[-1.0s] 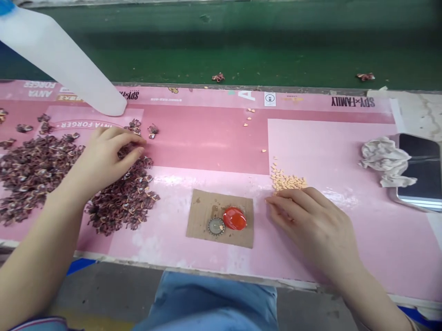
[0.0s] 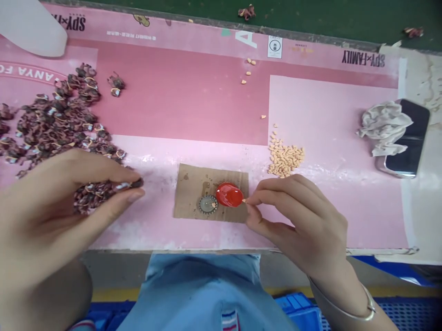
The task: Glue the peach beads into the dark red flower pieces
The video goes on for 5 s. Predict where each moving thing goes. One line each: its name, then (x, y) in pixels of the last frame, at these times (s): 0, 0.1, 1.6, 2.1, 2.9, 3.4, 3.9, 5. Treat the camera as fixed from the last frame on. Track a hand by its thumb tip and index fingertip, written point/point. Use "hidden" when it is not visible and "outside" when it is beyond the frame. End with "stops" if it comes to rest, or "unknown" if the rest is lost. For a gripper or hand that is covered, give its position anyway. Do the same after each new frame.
dark red flower piece: (131, 185) (136, 191) (208, 230) (207, 149) outside stops
dark red flower piece: (116, 85) (116, 85) (116, 85) (116, 85) (116, 85) (119, 80) (117, 69) hidden
peach bead: (244, 200) (244, 199) (218, 236) hidden hidden hidden hidden hidden
peach bead: hidden hidden hidden hidden hidden (289, 210) (273, 213) (231, 221)
left hand: (130, 195)/(129, 185) (134, 197)/(135, 188) (212, 229)/(214, 222) unknown
right hand: (255, 194)/(250, 207) (256, 193)/(250, 207) (235, 234)/(212, 234) (318, 211)/(319, 206) (293, 205)/(290, 208) (293, 207)/(293, 217) (277, 208)/(276, 225) (239, 213)/(238, 229)

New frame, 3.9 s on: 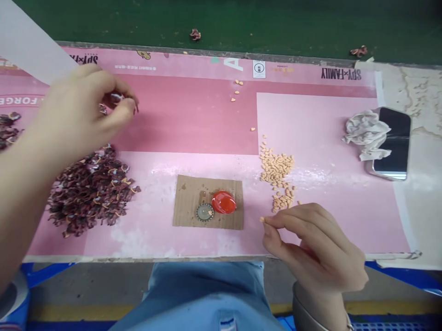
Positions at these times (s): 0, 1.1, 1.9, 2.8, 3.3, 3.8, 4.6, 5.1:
dark red flower piece: (124, 99) hidden (200, 229) (208, 225) hidden hidden (185, 41) (185, 41)
peach bead: (262, 219) (224, 227) (239, 207) (214, 222) hidden hidden hidden hidden
peach bead: hidden hidden hidden hidden hidden hidden (223, 256) (217, 246)
left hand: (128, 105)/(131, 110) (200, 228)/(210, 223) (192, 229)/(202, 230) (202, 229)/(206, 236) unknown
right hand: (268, 214)/(265, 230) (232, 219)/(230, 234) (246, 208)/(243, 219) (232, 230)/(218, 227) (309, 210)/(307, 205) (306, 203)/(300, 202) (226, 257)/(224, 264) (225, 239)/(224, 252)

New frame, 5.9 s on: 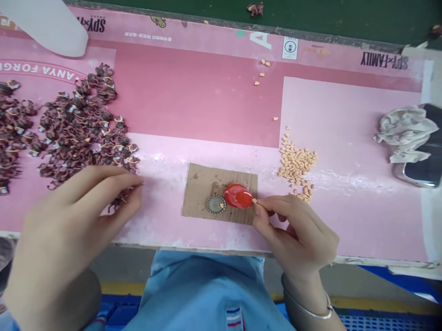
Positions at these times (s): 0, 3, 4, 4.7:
dark red flower piece: (134, 186) outside stops
dark red flower piece: hidden hidden (119, 128) (207, 245)
peach bead: hidden hidden (315, 217) (240, 261)
left hand: (138, 191)/(142, 183) (143, 7)/(127, 9) (128, 125)/(130, 126) (248, 263)/(250, 266)
right hand: (260, 199)/(259, 209) (316, 202)/(317, 204) (322, 214)/(323, 227) (255, 262)/(240, 259)

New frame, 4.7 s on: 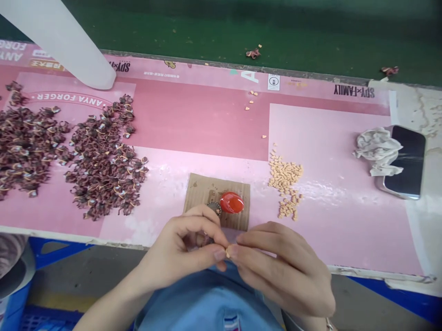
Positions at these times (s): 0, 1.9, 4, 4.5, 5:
dark red flower piece: (201, 238) (150, 202) hidden hidden hidden
left hand: (233, 254)/(234, 254) (157, 200)/(156, 193) (189, 234)/(187, 223) (190, 241)/(189, 227) unknown
right hand: (240, 254)/(228, 252) (271, 254)/(267, 262) unknown

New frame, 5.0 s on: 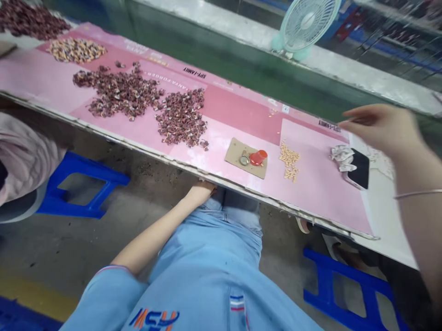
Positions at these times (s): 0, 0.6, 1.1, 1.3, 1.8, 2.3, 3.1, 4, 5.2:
dark red flower piece: hidden (223, 125) (223, 125) (223, 125) (223, 125) (225, 124) (257, 129) (281, 121) (287, 72)
peach bead: hidden hidden (281, 177) (293, 166) (282, 158) (273, 151) (275, 147) (266, 154) hidden
right hand: (356, 105)/(338, 115) (240, 110)/(235, 110) (283, 181)/(279, 177) (292, 170)/(291, 164) (277, 157)/(276, 154) (279, 152)/(275, 153) (276, 150)/(275, 147) (268, 162)/(263, 155) (318, 179)/(314, 168)

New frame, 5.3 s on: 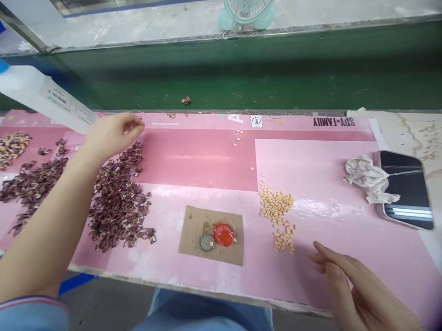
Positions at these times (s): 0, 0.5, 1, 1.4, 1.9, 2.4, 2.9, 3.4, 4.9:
dark red flower piece: hidden hidden (145, 199) (165, 238) (202, 276) (203, 267) (196, 262) (195, 259) (201, 266)
peach bead: hidden hidden hidden hidden (208, 303) (209, 288) (210, 277) (236, 239) (209, 268)
left hand: (148, 126)/(146, 129) (151, 167)/(146, 163) (145, 205)/(142, 192) (165, 252)/(175, 256) (213, 303)/(216, 310) (213, 297)/(199, 297) (202, 272)/(207, 283) (190, 262)/(202, 251) (207, 275)/(202, 261)
right hand: (326, 265)/(311, 251) (303, 256)/(298, 255) (296, 252)/(290, 257) (289, 252)/(285, 251) (212, 305)/(203, 310) (214, 293)/(203, 289) (216, 274)/(210, 281) (242, 240)/(238, 256) (219, 285)/(209, 268)

